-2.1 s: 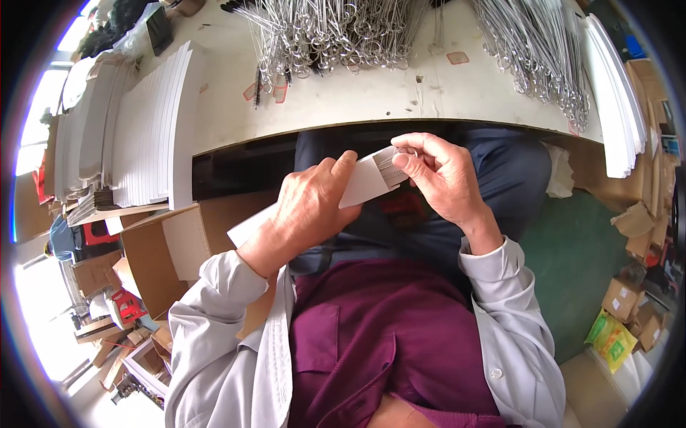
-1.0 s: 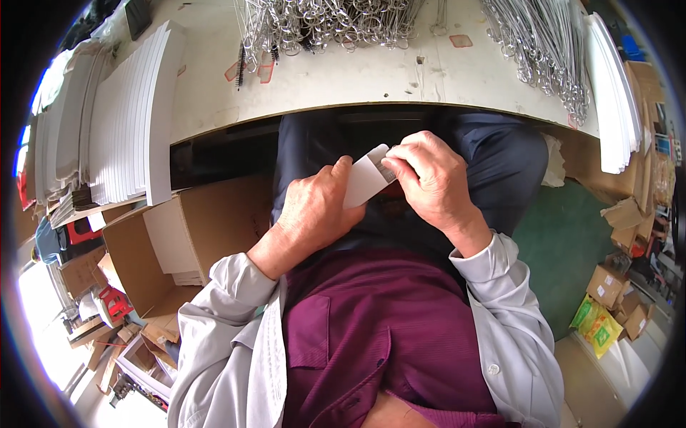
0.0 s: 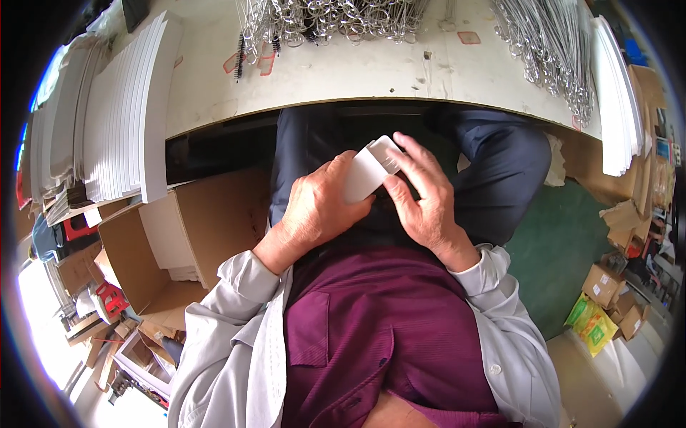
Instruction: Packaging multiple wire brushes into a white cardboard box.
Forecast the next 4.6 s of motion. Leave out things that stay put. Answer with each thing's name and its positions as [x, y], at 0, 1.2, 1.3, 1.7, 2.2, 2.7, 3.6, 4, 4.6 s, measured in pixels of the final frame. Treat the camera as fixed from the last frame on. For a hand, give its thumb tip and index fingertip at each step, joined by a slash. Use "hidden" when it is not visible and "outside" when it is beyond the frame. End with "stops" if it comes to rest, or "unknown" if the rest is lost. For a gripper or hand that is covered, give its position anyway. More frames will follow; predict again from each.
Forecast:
long white cardboard box: [357, 182] [369, 186] [369, 185] [369, 185] [369, 185] [371, 186] [359, 182] [319, 206] [162, 82]
left hand: [367, 199]/[355, 154] [377, 203]/[380, 157] [376, 203]/[378, 157] [386, 197]/[374, 155] [383, 193]/[369, 157] [381, 194]/[369, 161] [369, 191]/[357, 158] [341, 204]/[333, 181] [177, 63]/[161, 59]
right hand: [389, 174]/[393, 149] [393, 173]/[389, 164] [394, 172]/[387, 163] [384, 178]/[382, 160] [379, 170]/[376, 167] [386, 166]/[385, 176] [361, 191]/[364, 157] [383, 149]/[380, 125] [418, 64]/[417, 59]

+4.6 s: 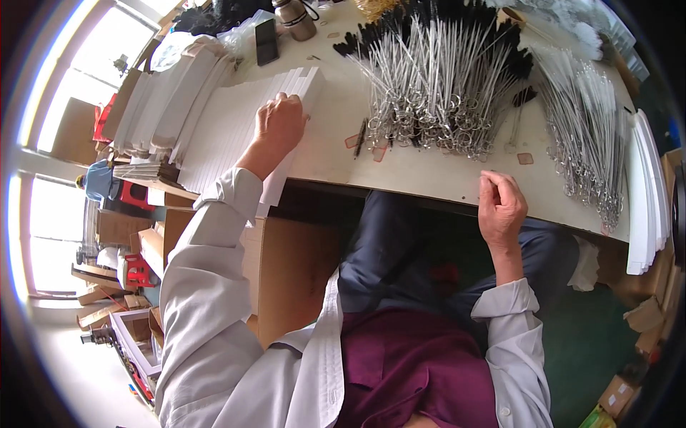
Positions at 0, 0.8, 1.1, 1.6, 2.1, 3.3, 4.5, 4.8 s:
long white cardboard box: hidden [650, 194] [650, 194] [646, 199] [469, 180] [410, 215] [416, 216] [419, 218]
left hand: [304, 116]/[292, 106] [357, 148]/[348, 127] [355, 146]/[348, 125] [355, 146]/[348, 126] [461, 243]/[488, 206] [436, 228]/[461, 194] [437, 235]/[461, 197] [438, 235]/[460, 205]
right hand: [486, 178]/[486, 174] [628, 243]/[646, 234] [627, 249]/[646, 239] [635, 255]/[652, 250] [528, 247]/[542, 206] [494, 225]/[497, 217] [501, 225]/[485, 226] [498, 230]/[485, 240]

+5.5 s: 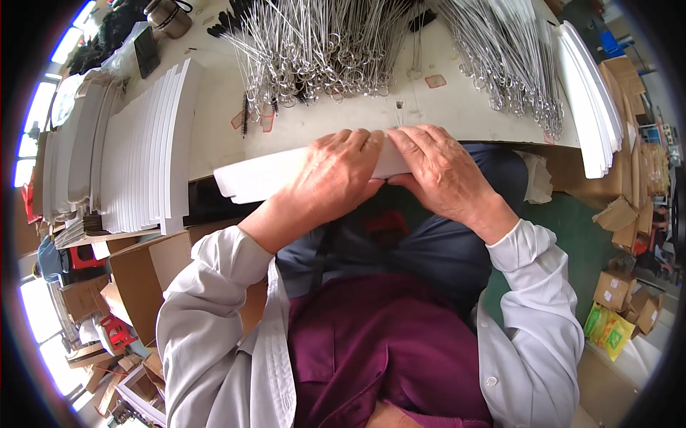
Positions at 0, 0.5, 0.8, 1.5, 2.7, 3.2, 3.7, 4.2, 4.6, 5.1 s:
long white cardboard box: [327, 166] [335, 156] [341, 133] [350, 136] [322, 203] [340, 211] [354, 211] [361, 214] [361, 217] [365, 220]
left hand: [373, 178]/[375, 138] [354, 174]/[355, 124] [338, 157]/[334, 108] [351, 158]/[343, 118] [351, 210]/[343, 162] [356, 222]/[343, 183] [367, 224]/[360, 180] [370, 226]/[368, 193] [373, 227]/[357, 190] [370, 228]/[358, 200]
right hand: [398, 175]/[396, 130] [398, 165]/[393, 122] [405, 146]/[402, 104] [395, 157]/[391, 114] [387, 183]/[380, 151] [374, 195]/[373, 183] [366, 209]/[364, 211] [371, 210]/[374, 189] [372, 206]/[368, 201] [374, 203]/[374, 207]

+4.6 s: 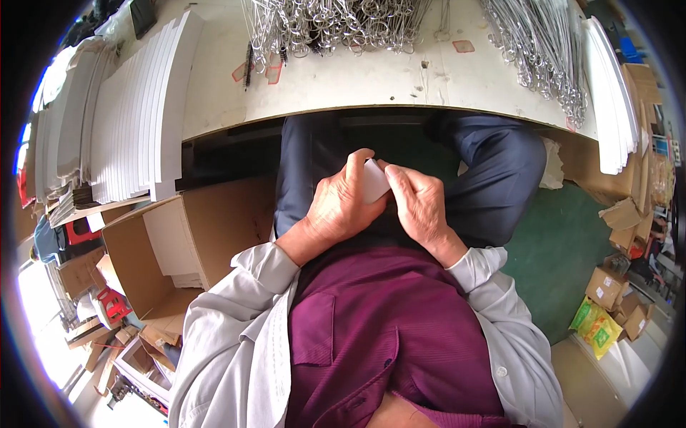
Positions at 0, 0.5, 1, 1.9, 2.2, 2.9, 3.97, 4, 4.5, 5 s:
long white cardboard box: [371, 183] [374, 186] [374, 188] [364, 188] [333, 200] [193, 123] [253, 46] stops
left hand: [383, 194]/[369, 154] [380, 195]/[368, 165] [380, 199]/[368, 170] [369, 193]/[358, 163] [351, 205]/[331, 164] [235, 29]/[217, 36] outside unknown
right hand: [385, 172]/[380, 166] [387, 169]/[385, 173] [384, 170]/[387, 177] [366, 190]/[366, 161] [382, 156]/[380, 135] [414, 83]/[413, 78] [276, 29]/[275, 4] [275, 30]/[276, 4] outside outside

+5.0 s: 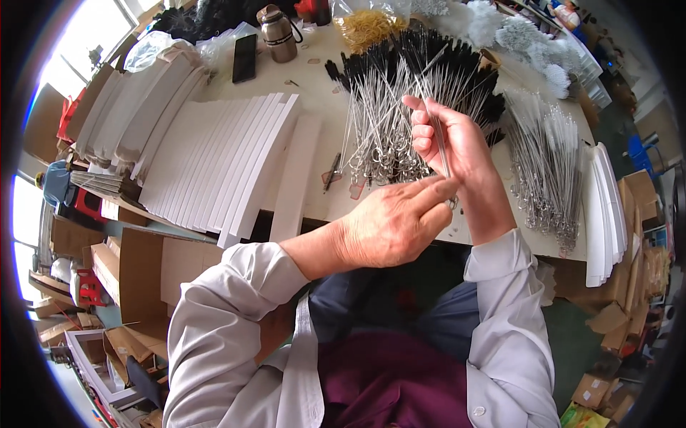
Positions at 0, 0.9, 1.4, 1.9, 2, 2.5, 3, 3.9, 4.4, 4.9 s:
bunch of black-bristled wire brushes: [433, 123] [466, 177] [531, 228] [547, 206] [546, 205] [551, 217] [528, 222] [547, 198] [546, 196] [527, 203]
bunch of white-bristled wire brushes: hidden hidden hidden hidden hidden hidden [526, 173] [535, 158] [539, 83] [510, 190]
left hand: [435, 224]/[434, 214] [367, 124]/[364, 127] [384, 118]/[379, 106] [470, 215]/[471, 200] [476, 219]/[477, 205] [510, 213]/[512, 196] [506, 216]/[510, 203] [528, 155]/[526, 160] outside/[515, 15] [512, 64]/[517, 90]
right hand: [429, 98]/[408, 101] [459, 124]/[440, 123] [545, 199]/[531, 194] [538, 204]/[540, 208] [537, 202]/[538, 206] [540, 207]/[535, 212] [518, 205]/[513, 216] [556, 170]/[544, 169] [555, 169]/[543, 169] [530, 168]/[506, 178]

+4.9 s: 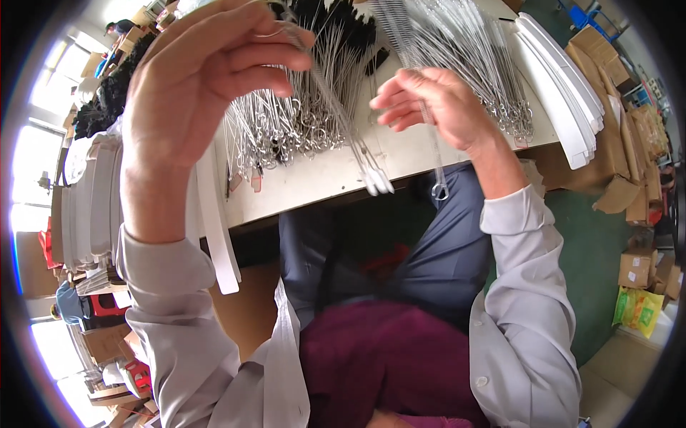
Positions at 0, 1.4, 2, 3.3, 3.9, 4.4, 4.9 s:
long white cardboard box: [211, 209] [211, 209] [211, 209] [171, 202] [203, 196] [217, 202] [261, 207]
bunch of black-bristled wire brushes: [424, 107] [349, 177] [323, 181] [307, 227] [309, 231] [325, 224] hidden
bunch of white-bristled wire brushes: [334, 112] [360, 197] [325, 182] [310, 228] [312, 230] [336, 229] hidden
left hand: [229, 11]/[265, 20] [327, 169]/[316, 175] [310, 170]/[314, 182] [179, 190]/[185, 176] [218, 190]/[231, 177] [222, 190]/[243, 181] [296, 212]/[319, 206]
right hand: [403, 70]/[386, 94] [349, 171]/[339, 202] [342, 196]/[341, 203] [332, 238]/[339, 255] [328, 238]/[337, 253] [341, 234]/[349, 230] [329, 231]/[339, 226]

